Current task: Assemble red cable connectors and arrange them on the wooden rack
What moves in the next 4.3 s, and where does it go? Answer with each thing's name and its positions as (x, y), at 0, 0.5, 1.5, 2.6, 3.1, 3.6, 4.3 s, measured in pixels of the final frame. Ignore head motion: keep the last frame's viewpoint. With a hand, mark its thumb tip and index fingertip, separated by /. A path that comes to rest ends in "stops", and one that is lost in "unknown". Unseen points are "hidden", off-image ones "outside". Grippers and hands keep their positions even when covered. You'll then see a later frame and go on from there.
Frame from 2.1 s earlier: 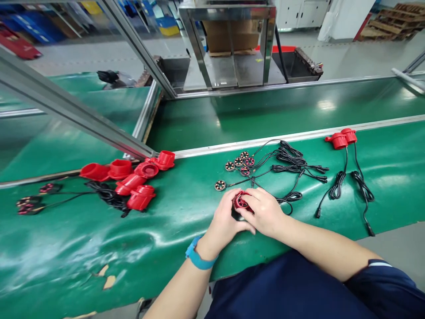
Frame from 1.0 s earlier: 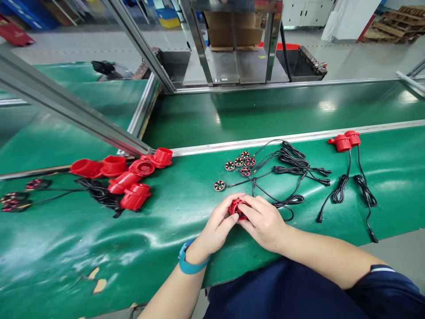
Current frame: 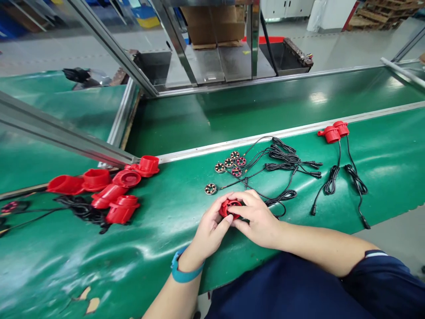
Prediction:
red plastic housing with wired stator: (230, 209) (233, 208) (218, 213) (226, 217) (226, 213) (224, 214) (222, 217)
left hand: (233, 214)/(233, 195) (230, 211)/(226, 196) (225, 210)/(226, 198) (232, 208)/(238, 203) (232, 207)/(239, 207) (229, 206)/(235, 205) (229, 207)/(235, 206)
right hand: (229, 219)/(224, 216) (229, 224)/(224, 213) (241, 212)/(242, 215) (240, 206)/(240, 211) (240, 206)/(239, 211) (240, 204)/(239, 208) (236, 204)/(237, 208)

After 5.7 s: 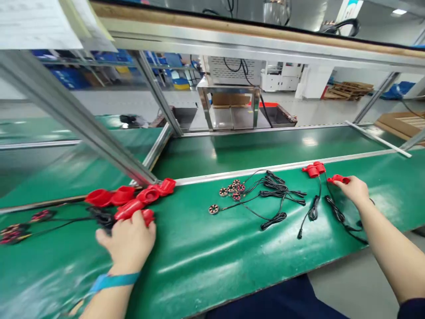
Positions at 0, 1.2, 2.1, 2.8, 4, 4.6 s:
red plastic housing with wired stator: (339, 180) (327, 176) stops
red plastic housing: (145, 217) (208, 227) (218, 228) (220, 226) (220, 219) (219, 218)
round stator with black cable: (213, 209) (221, 227) (221, 228) (221, 228) (224, 220) (224, 217)
left hand: (148, 221)/(141, 219) (216, 229)/(206, 219) (222, 233)/(220, 221) (218, 231)/(220, 221) (224, 253)/(211, 212) (222, 221)/(221, 211)
right hand: (333, 180)/(342, 183) (221, 237)/(221, 220) (224, 232)/(220, 226) (219, 236)/(219, 229) (225, 225)/(222, 217) (226, 223)/(222, 215)

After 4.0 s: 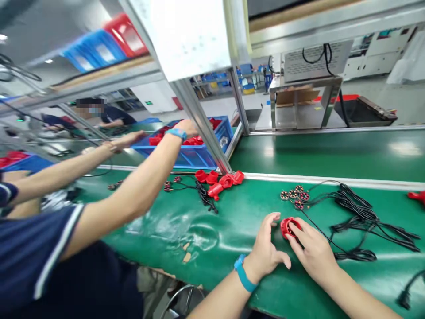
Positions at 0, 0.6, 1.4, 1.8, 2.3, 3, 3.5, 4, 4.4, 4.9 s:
red plastic housing: (290, 229) (289, 225) (277, 228) (283, 234) stops
round stator with black cable: (291, 229) (290, 224) (276, 231) (282, 236) hidden hidden hidden hidden hidden hidden
left hand: (292, 268)/(278, 215) (291, 230)/(286, 217) (282, 232)/(278, 216) (286, 238)/(285, 223) (287, 233)/(292, 228) (287, 238)/(293, 233) (284, 238)/(292, 234) (282, 233)/(289, 231) stops
right hand: (291, 235)/(288, 225) (292, 233)/(287, 221) (294, 239)/(295, 243) (296, 235)/(293, 239) (295, 235)/(293, 243) (294, 241)/(291, 237) (292, 237)/(287, 239) stops

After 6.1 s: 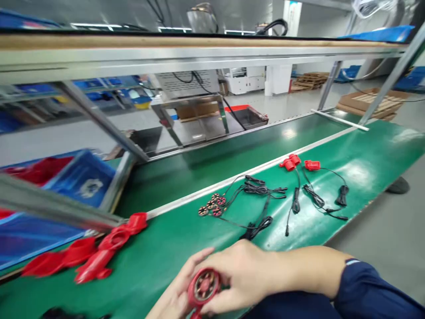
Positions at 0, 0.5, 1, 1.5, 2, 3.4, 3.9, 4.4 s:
red plastic housing: (204, 288) (292, 157) (292, 172) hidden hidden (285, 171) stops
red plastic housing: (137, 222) (137, 222) (164, 217) (189, 230) (178, 236) (202, 246) stops
round stator with black cable: (216, 213) (216, 213) (216, 213) (212, 230) (207, 250) (203, 243) (208, 246) (208, 243)
left hand: (177, 289)/(205, 255) (177, 231)/(172, 222) (162, 222)/(159, 212) (191, 235)/(179, 226) (184, 238)/(172, 235) (203, 247)/(200, 233) (201, 250)/(203, 235) (205, 248)/(204, 235)
right hand: (196, 318)/(198, 281) (307, 148)/(312, 157) (291, 160)/(298, 163) (208, 224)/(202, 214) (206, 254)/(204, 258) (203, 250)/(198, 239) (210, 252)/(200, 246) (209, 249)/(201, 245)

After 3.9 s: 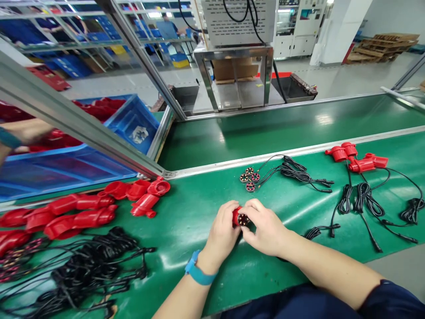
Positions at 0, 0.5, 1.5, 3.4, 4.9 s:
red plastic housing: (237, 217) (235, 216) (235, 217) (243, 207) (231, 215)
right hand: (247, 227)/(237, 218) (245, 223)/(239, 218) (239, 224)/(237, 220) (243, 217)/(244, 204) (241, 214)/(241, 217)

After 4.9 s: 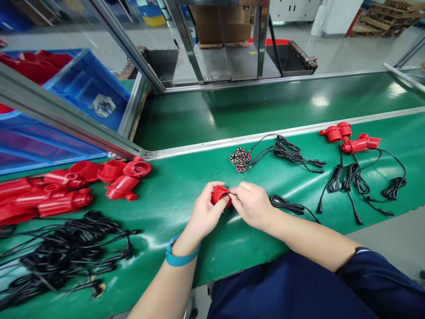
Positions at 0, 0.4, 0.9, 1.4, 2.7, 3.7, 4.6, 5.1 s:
red plastic housing: (220, 196) (222, 196) (222, 198) (221, 198) (218, 207) (221, 203) (254, 184) (354, 142)
left hand: (228, 196)/(225, 186) (225, 194)/(229, 190) (228, 195)/(231, 192) (225, 195)/(231, 192) (226, 195)/(228, 198) (221, 187)/(225, 183) (197, 180)/(187, 171) unknown
right hand: (231, 194)/(231, 197) (232, 194)/(234, 197) (231, 196)/(233, 199) (233, 197)/(232, 200) (226, 218)/(221, 212) (223, 216)/(219, 200) (252, 185)/(259, 171) (349, 139)/(355, 130)

